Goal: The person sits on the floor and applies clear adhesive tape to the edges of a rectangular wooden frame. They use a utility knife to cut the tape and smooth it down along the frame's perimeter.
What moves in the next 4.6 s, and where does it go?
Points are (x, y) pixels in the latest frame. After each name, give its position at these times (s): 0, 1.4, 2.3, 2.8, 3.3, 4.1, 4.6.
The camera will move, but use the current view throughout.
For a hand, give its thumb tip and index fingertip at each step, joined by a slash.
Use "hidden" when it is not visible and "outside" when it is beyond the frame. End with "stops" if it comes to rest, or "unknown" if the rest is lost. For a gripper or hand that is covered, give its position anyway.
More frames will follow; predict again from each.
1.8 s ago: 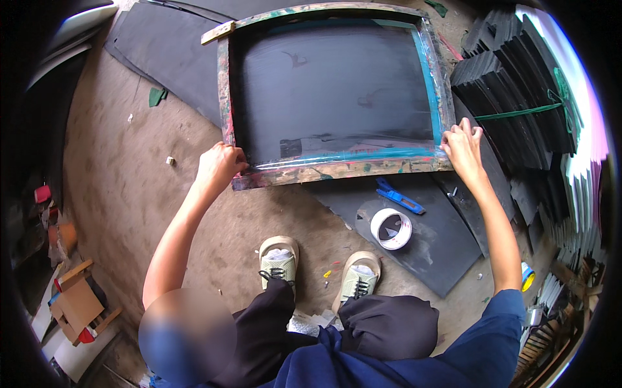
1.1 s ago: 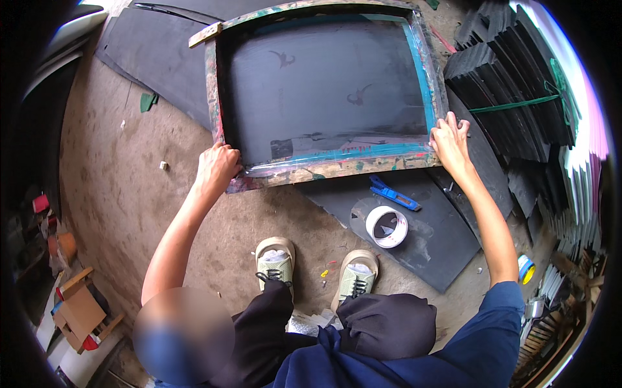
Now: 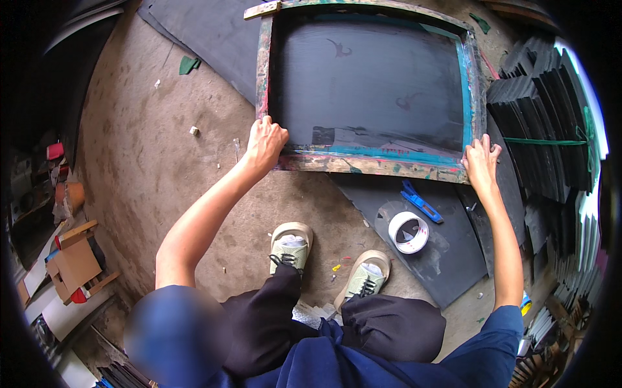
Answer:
left hand: (272, 144)/(274, 142) (467, 173)/(461, 157) (459, 160)/(464, 141) (467, 183)/(465, 163) (394, 156)/(395, 134) (272, 124)/(257, 111) (277, 122)/(262, 109)
right hand: (465, 161)/(469, 154) (474, 146)/(481, 139) (478, 148)/(486, 142) (479, 149)/(486, 143) (456, 151)/(476, 133) (416, 160)/(413, 132) (304, 151)/(301, 125)

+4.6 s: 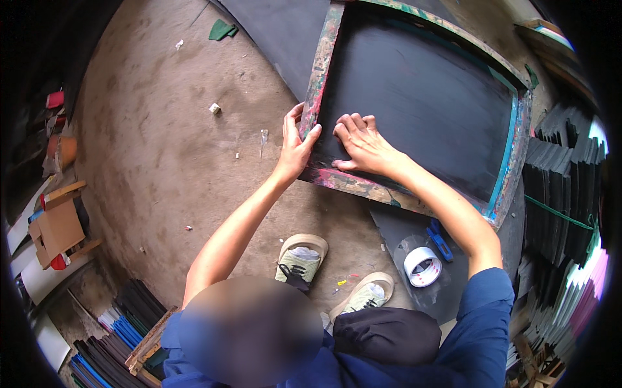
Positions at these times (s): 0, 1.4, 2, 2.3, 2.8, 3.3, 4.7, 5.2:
roll of clear adhesive tape: (423, 267) (423, 267) (423, 267) (423, 267) (423, 267) (468, 297) outside outside
left hand: (319, 126)/(302, 105) (314, 123)/(303, 105) (326, 188)/(341, 166) (318, 179)/(326, 162) (325, 171)/(336, 149) (421, 273)/(433, 230) outside outside
right hand: (339, 164)/(343, 135) (315, 171)/(323, 169) (417, 212)/(423, 192) (474, 226)/(480, 213) (471, 232)/(483, 218) (480, 286)/(491, 286) outside outside

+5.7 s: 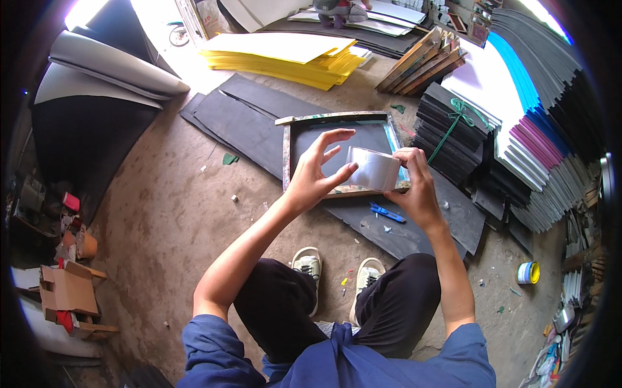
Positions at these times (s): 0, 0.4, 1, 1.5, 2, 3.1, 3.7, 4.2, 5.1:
roll of clear adhesive tape: (372, 170) (369, 176) (367, 182) (368, 182) (378, 186) (379, 190) (361, 186) (371, 189) (371, 174)
left hand: (356, 165)/(353, 139) (358, 175)/(352, 164) (354, 175)/(356, 172) (353, 160)/(361, 165) (378, 201)/(383, 164) (365, 203)/(366, 169) (333, 175)/(348, 172) (371, 209)/(371, 169) (347, 156)/(359, 166)
right hand: (383, 189)/(395, 159) (384, 196)/(390, 165) (379, 201)/(388, 168) (374, 206)/(378, 168) (387, 195)/(387, 188) (396, 188)/(391, 189) (396, 194)/(384, 188) (392, 188)/(384, 186) (389, 175)/(384, 158)

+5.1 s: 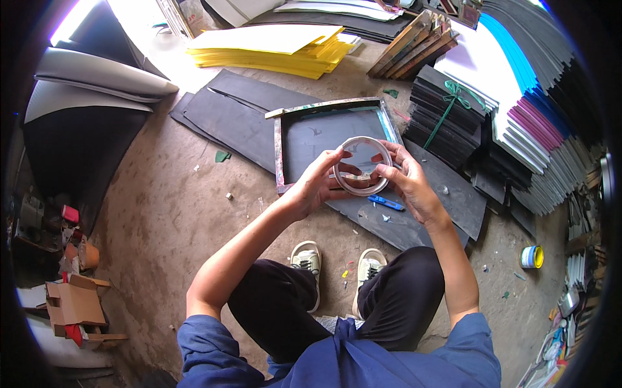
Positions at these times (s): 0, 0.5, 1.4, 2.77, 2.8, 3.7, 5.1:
roll of clear adhesive tape: (363, 166) (363, 164) (370, 159) (377, 188) (374, 189) (365, 198) (364, 143)
left hand: (336, 148)/(351, 157) (333, 143)/(359, 159) (357, 171)/(351, 128) (358, 187)/(354, 185) (359, 188)/(354, 184) (359, 198)/(357, 184) (375, 169)/(367, 158)
right hand: (382, 166)/(377, 147) (392, 156)/(380, 146) (406, 145)/(378, 151) (408, 169)/(396, 174) (405, 171)/(394, 175) (377, 195)/(375, 192) (389, 157)/(391, 141)

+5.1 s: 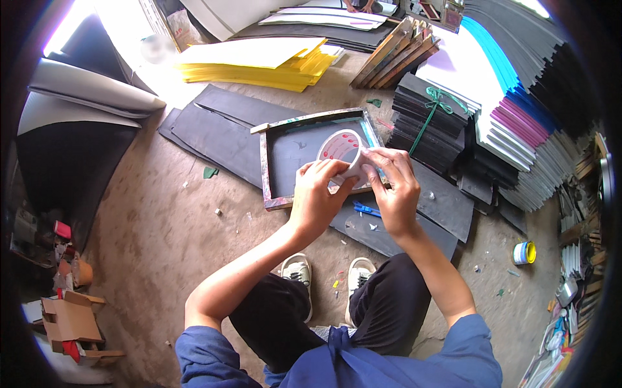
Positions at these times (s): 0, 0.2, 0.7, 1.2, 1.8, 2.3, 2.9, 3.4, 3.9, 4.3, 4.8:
roll of clear adhesive tape: (343, 157) (341, 160) (344, 164) (349, 165) (359, 178) (359, 196) (366, 197) (366, 198) (364, 201) (365, 201) (361, 162)
left hand: (356, 181)/(347, 171) (353, 183)/(347, 172) (352, 187)/(344, 174) (353, 191)/(348, 176) (339, 183)/(341, 175) (358, 203)/(358, 181) (366, 205)/(360, 177) (366, 201)/(365, 189) (363, 202)/(357, 180) (367, 207)/(360, 180) (359, 189)/(354, 170)
right hand: (368, 169)/(369, 153) (367, 167)/(368, 152) (365, 166)/(365, 154) (371, 168)/(371, 159) (385, 156)/(377, 153) (369, 183)/(370, 185) (377, 178)/(375, 186) (377, 177)/(375, 184) (377, 180)/(374, 186) (379, 183)/(377, 187) (391, 158)/(388, 146)

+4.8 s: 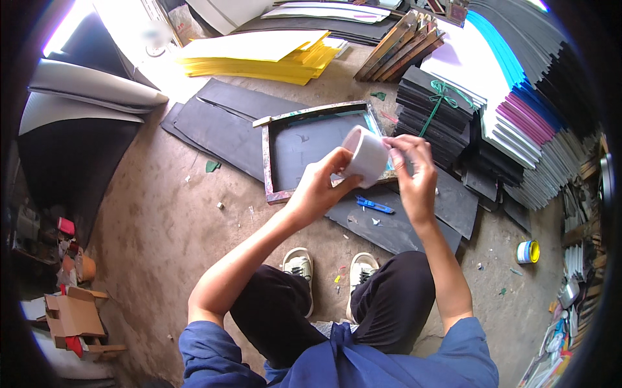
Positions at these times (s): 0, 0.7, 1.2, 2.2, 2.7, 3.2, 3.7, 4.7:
roll of clear adhesive tape: (363, 156) (350, 157) (355, 150) (352, 152) (347, 151) (354, 157) stops
right hand: (394, 153)/(391, 140) (375, 160)/(378, 153) (374, 163)/(378, 147) (368, 169)/(368, 148) (374, 161)/(375, 150) (373, 164)/(377, 152) (372, 164)/(376, 152) (367, 167)/(371, 146)

